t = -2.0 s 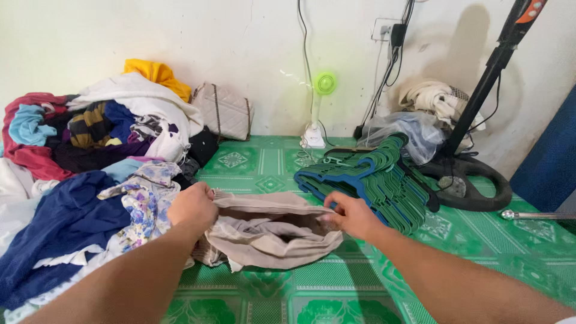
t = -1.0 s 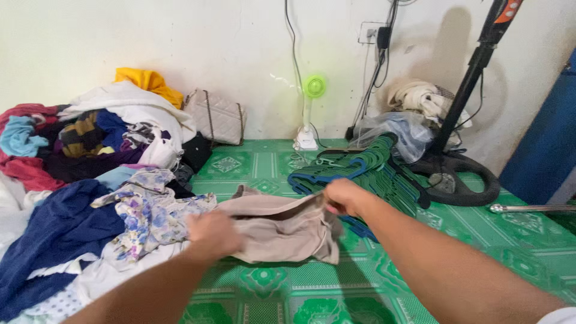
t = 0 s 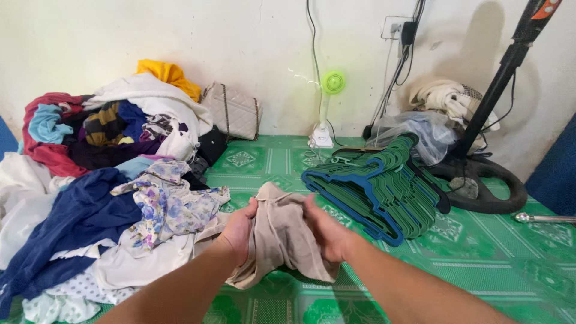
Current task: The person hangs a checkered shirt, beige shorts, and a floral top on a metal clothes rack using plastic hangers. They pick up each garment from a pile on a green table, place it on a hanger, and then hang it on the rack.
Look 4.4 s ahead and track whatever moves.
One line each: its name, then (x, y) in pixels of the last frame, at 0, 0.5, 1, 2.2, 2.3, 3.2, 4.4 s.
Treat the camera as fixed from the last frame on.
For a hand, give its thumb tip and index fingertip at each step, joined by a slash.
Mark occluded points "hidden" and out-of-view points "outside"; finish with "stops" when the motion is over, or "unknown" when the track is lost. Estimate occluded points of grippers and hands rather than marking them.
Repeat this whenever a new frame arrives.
beige shorts: (281, 236) (281, 235) (281, 231) (302, 225) (302, 225) (305, 234) (278, 213)
left hand: (256, 197)/(287, 207) (254, 210)/(277, 220) (264, 252)/(260, 226) (247, 207)/(250, 204) (258, 199)/(261, 202) (254, 165)/(275, 167) (217, 205)/(217, 194)
right hand: (309, 199)/(280, 218) (332, 179)/(319, 178) (317, 198)/(312, 204) (305, 196)/(303, 193) (307, 189)/(303, 188) (315, 196)/(321, 198) (359, 207)/(348, 196)

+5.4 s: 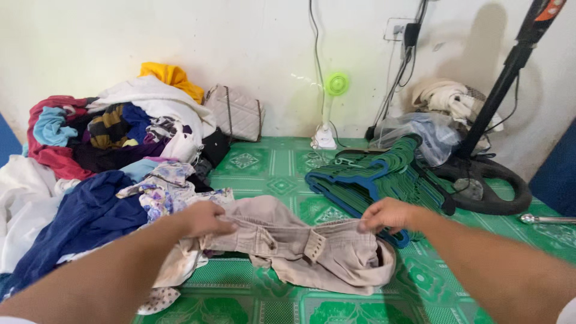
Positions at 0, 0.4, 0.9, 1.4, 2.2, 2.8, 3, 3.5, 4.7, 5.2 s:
beige shorts: (295, 248) (297, 249) (295, 251) (300, 239) outside outside outside outside outside outside
blue plastic hanger: (360, 191) (360, 191) (348, 184) (343, 168) outside outside outside outside outside outside
left hand: (233, 226)/(220, 226) (240, 212)/(220, 233) (236, 229)/(224, 232) (230, 232)/(223, 235) (460, 275)/(460, 271) outside outside outside outside outside
right hand: (361, 222)/(361, 222) (383, 231)/(393, 219) (347, 212)/(361, 212) (363, 201)/(382, 189) outside outside outside outside outside outside

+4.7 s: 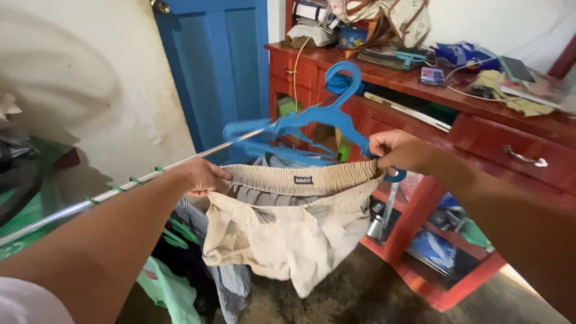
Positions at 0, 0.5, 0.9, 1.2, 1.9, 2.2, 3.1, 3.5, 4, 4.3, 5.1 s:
beige shorts: (290, 225) (280, 192) (267, 179) (266, 172) (229, 166) (212, 169) (246, 157) (251, 161) (222, 156) (239, 163) (243, 143)
blue plastic hanger: (320, 128) (286, 137) (269, 126) (273, 111) (280, 96) (236, 69) (232, 113) (234, 108) (229, 113) (228, 112) (228, 94)
left hand: (227, 190)/(230, 183) (227, 157)/(234, 153) (228, 135)/(240, 127) (230, 122)/(224, 115) (228, 106)/(225, 105) (185, 94)/(188, 91) (181, 128)/(179, 124) (193, 133)/(186, 129) (190, 123)/(183, 130) (193, 121)/(185, 126) (186, 113)/(159, 110)
right hand: (380, 167)/(384, 156) (342, 142)/(342, 136) (319, 131)/(318, 127) (324, 121)/(320, 117) (269, 170)/(274, 143) (256, 182)/(259, 170) (284, 109)/(283, 105) (287, 95)/(286, 91) (286, 110)/(288, 106) (265, 96)/(258, 98) (283, 102)/(279, 95)

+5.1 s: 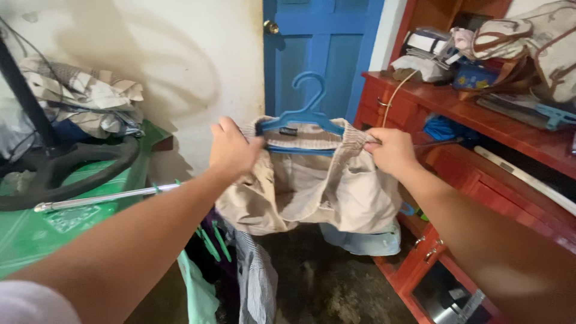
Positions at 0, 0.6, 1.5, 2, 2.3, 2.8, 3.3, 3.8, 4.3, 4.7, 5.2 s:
beige shorts: (306, 182) (305, 187) (291, 196) (305, 190) (300, 187) (295, 194) (298, 191) (307, 194) (316, 195) (300, 191) (301, 190)
blue plastic hanger: (304, 126) (311, 126) (300, 141) (305, 131) (305, 134) (304, 136) (316, 134) (311, 143) (309, 144) (313, 146) (308, 138)
left hand: (256, 138)/(233, 130) (258, 138)/(256, 132) (243, 147)/(244, 141) (253, 136)/(245, 135) (253, 147)/(253, 145) (252, 144)/(254, 140) (249, 148)/(246, 142) (251, 127)/(245, 126) (280, 148)/(275, 142) (257, 154)/(264, 148) (262, 154)/(262, 147)
right hand: (364, 146)/(362, 137) (372, 142)/(371, 130) (350, 152)/(345, 140) (348, 141)/(345, 129) (355, 138)/(352, 130) (350, 157)/(347, 148) (362, 152)/(361, 142) (363, 156)/(362, 146) (360, 154)/(358, 144) (370, 133)/(363, 129) (340, 133)/(341, 127)

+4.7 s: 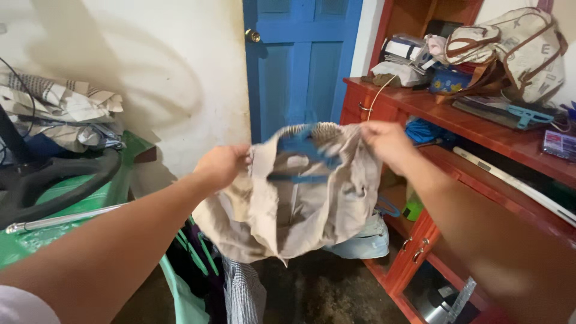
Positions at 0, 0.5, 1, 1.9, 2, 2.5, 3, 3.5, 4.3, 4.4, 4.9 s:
beige shorts: (290, 196) (291, 195) (291, 190) (327, 172) (333, 177) (303, 217) (290, 181) (259, 184) (263, 186) (264, 190) (254, 191)
blue plastic hanger: (301, 151) (296, 144) (295, 134) (318, 102) (318, 102) (303, 99) (288, 96) (269, 98) (252, 95) (244, 103) (253, 104)
left hand: (246, 161)/(253, 155) (251, 161)/(250, 154) (251, 144)/(247, 136) (256, 207)/(244, 181) (269, 183)/(261, 168) (313, 153)/(304, 161) (277, 131)/(281, 132) (256, 137)/(261, 131) (249, 139)/(258, 130) (246, 143)/(249, 144) (251, 140)/(259, 135)
right hand: (357, 136)/(350, 133) (328, 138)/(329, 131) (325, 150)/(329, 141) (345, 116)/(356, 114) (344, 119)/(356, 119) (327, 174)/(314, 170) (349, 149)/(353, 145) (351, 151)/(349, 135) (342, 134)/(345, 126) (343, 138)/(345, 131) (329, 158)/(329, 151)

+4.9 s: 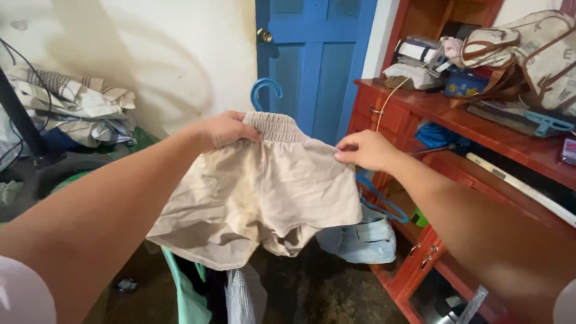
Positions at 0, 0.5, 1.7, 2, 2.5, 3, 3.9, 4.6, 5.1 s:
beige shorts: (261, 189) (264, 217) (360, 223) (361, 209) (355, 208) (359, 208) (384, 168) stops
blue plastic hanger: (263, 103) (281, 134) (332, 178) (333, 178) (326, 185) (347, 181) (360, 164) stops
left hand: (260, 139)/(268, 133) (284, 150)/(283, 159) (320, 182)/(302, 143) (330, 172)/(311, 136) (320, 176)/(308, 145) (324, 179)/(316, 148) (304, 187)/(293, 153) (281, 188)/(265, 154) (213, 206)/(194, 166)
right hand: (338, 159)/(338, 151) (288, 188)/(289, 194) (361, 202)/(366, 196) (355, 205)/(357, 202) (354, 214)/(354, 211) (361, 212)/(365, 210) (359, 179)/(354, 156) (322, 169)/(330, 137) (237, 197)/(233, 157)

